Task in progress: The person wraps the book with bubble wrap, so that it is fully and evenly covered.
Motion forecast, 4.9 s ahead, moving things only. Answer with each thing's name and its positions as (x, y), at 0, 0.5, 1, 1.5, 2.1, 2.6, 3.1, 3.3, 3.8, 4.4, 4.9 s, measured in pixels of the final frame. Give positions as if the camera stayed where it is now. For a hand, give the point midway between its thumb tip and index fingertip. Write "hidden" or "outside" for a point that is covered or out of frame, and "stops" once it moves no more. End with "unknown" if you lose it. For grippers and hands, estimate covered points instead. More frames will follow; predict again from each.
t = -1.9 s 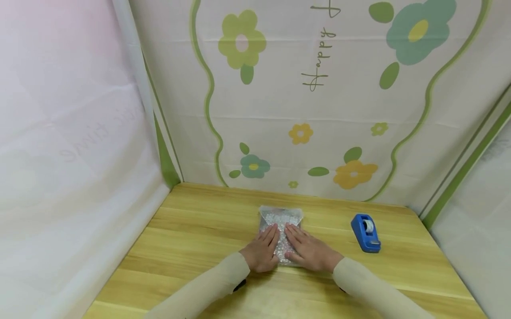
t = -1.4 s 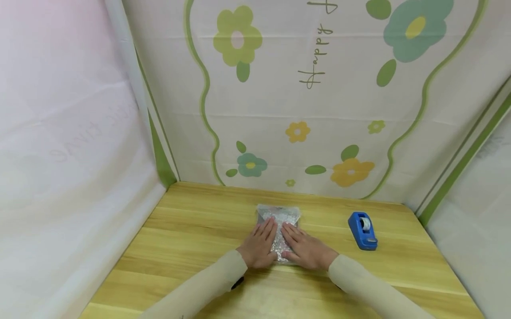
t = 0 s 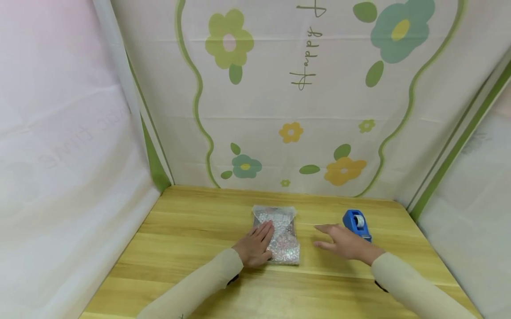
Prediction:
right hand: (314, 237) (363, 237) (374, 234) (371, 238) (374, 239) (371, 238) (372, 231) (369, 237) stops

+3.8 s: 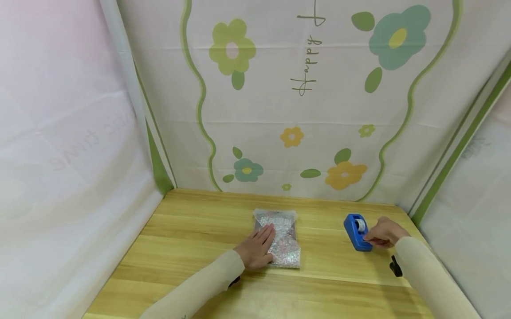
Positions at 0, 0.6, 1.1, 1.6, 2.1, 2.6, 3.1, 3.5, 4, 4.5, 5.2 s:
strip of clear tape: hidden hidden hidden hidden hidden hidden (367, 242) (368, 245) (371, 252) stops
right hand: (370, 243) (370, 239) (370, 241) (371, 238) (371, 240) (371, 242) (373, 246) (374, 253) (374, 257) (377, 262) (374, 263)

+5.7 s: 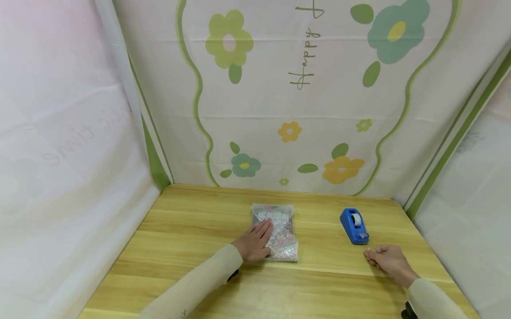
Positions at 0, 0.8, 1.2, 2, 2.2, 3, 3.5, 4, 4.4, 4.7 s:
strip of clear tape: (366, 248) (367, 249) (370, 247) (368, 245) (368, 244) (370, 237) (342, 227) (310, 226) (287, 228) (280, 231)
right hand: (370, 258) (371, 259) (373, 256) (373, 254) (371, 252) (374, 242) (345, 234) (311, 230) (287, 230) (281, 231)

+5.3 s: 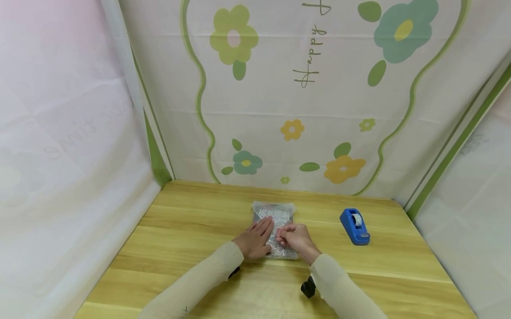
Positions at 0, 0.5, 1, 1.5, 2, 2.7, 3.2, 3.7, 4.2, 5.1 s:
right hand: (278, 234) (277, 235) (277, 236) (276, 235) (276, 233) (278, 237) (284, 245) (275, 238) stops

